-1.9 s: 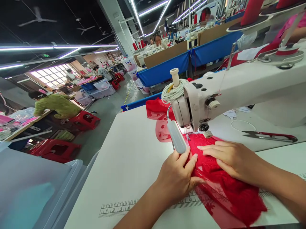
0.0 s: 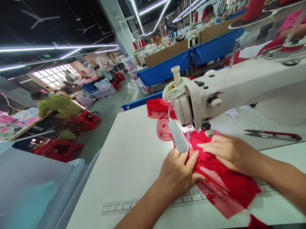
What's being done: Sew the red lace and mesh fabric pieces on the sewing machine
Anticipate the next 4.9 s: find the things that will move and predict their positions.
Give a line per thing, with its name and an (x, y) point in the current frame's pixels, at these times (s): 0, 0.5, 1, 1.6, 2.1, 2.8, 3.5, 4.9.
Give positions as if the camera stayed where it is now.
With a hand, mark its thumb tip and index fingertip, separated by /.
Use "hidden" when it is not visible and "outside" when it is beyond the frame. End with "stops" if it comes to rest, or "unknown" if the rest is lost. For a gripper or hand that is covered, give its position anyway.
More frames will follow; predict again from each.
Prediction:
red lace and mesh piece: (221, 175) (219, 173) (214, 167) (216, 170) (217, 171) (213, 165) (208, 163) (201, 154)
left hand: (209, 180)/(197, 151) (208, 176)/(195, 148) (203, 168)/(193, 144) (200, 163)/(194, 152) (210, 180)/(196, 149) (207, 169)/(193, 144) (173, 128)/(171, 120) (200, 175)/(197, 174)
right hand: (215, 150)/(202, 153) (214, 148)/(201, 150) (211, 142)/(199, 144) (212, 148)/(200, 152) (216, 147)/(203, 151) (217, 141)/(200, 144) (213, 141)/(198, 145) (214, 156)/(205, 157)

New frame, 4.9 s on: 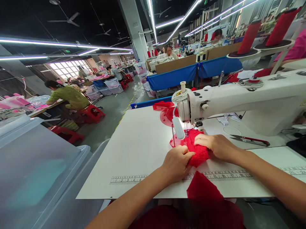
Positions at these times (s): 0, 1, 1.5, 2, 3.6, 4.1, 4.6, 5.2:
red lace and mesh piece: (194, 146) (194, 133) (197, 134) (194, 142) (199, 134) (200, 133) (196, 148) (196, 150)
left hand: (190, 161)/(189, 162) (183, 139)/(180, 139) (187, 144)/(181, 140) (181, 143)/(183, 148) (184, 137)/(183, 138) (189, 140)/(181, 139) (184, 143)/(185, 148) (185, 146)/(188, 142)
right hand: (203, 149)/(196, 150) (198, 135)/(196, 136) (204, 127)/(202, 133) (202, 139)/(199, 141) unknown

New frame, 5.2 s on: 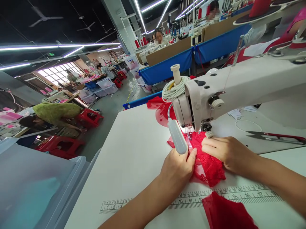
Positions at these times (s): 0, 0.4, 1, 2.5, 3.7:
left hand: (189, 155)/(193, 149) (188, 155)/(193, 149) (184, 153)/(191, 144) (214, 190)/(196, 152) (213, 181)/(193, 148)
right hand: (214, 148)/(215, 160) (214, 148)/(214, 159) (212, 151)/(206, 154) (215, 151)/(207, 157) (213, 149)/(210, 156)

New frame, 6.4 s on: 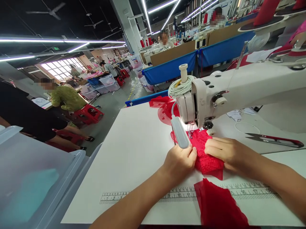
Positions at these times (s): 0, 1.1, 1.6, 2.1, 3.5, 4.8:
red lace and mesh piece: (203, 153) (204, 152) (200, 148) (198, 146) (196, 137) (197, 142)
red lace and mesh piece: (219, 205) (219, 205) (219, 205) (219, 205) (217, 198) (221, 200)
left hand: (190, 151)/(194, 154) (216, 185)/(197, 151) (215, 187)/(196, 147) (209, 174)/(194, 146) (197, 147)/(195, 148) (224, 187)/(199, 157)
right hand: (215, 152)/(217, 163) (219, 154)/(219, 160) (222, 153)/(215, 158) (221, 149)/(213, 154) (205, 146)/(202, 152) (214, 143)/(217, 155)

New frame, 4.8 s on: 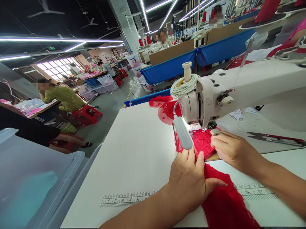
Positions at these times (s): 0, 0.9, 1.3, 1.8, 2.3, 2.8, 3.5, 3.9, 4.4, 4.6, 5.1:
red lace and mesh piece: (200, 142) (199, 140) (200, 137) (198, 136) (199, 135) (196, 135) (193, 135) (194, 135) (179, 133) (182, 130) (175, 124)
red lace and mesh piece: (227, 202) (224, 197) (223, 196) (221, 193) (219, 189) (221, 190) (218, 191) (217, 191) (212, 184) stops
left hand: (230, 188)/(201, 157) (222, 173)/(198, 146) (225, 181)/(199, 150) (217, 171)/(197, 145) unknown
right hand: (217, 143)/(220, 155) (219, 139)/(211, 144) (213, 151)/(203, 153) (212, 148)/(202, 149) (212, 146)/(200, 147) (213, 147)/(201, 148) (212, 145)/(200, 146) (212, 145)/(197, 145) (211, 141)/(199, 144) (214, 138)/(204, 142) (215, 132)/(207, 130)

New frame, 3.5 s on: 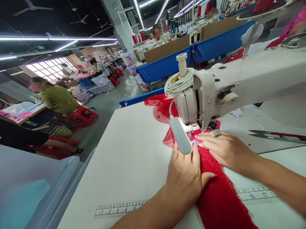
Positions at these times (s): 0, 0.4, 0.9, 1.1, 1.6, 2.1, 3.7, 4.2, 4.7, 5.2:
red lace and mesh piece: (192, 135) (193, 135) (177, 133) (180, 130) (172, 124) (172, 128) stops
red lace and mesh piece: (221, 197) (220, 197) (214, 191) (212, 190) (212, 190) (215, 204) hidden hidden (217, 217) (223, 205)
left hand: (219, 175)/(196, 144) (213, 170)/(196, 144) (197, 155)/(191, 143) (172, 133)/(174, 127) (157, 111)/(158, 103) (194, 196)/(188, 185) unknown
right hand: (212, 146)/(199, 147) (213, 146)/(196, 146) (211, 142)/(199, 145) (214, 138)/(204, 143) (215, 131)/(207, 130) (220, 189)/(229, 204) unknown

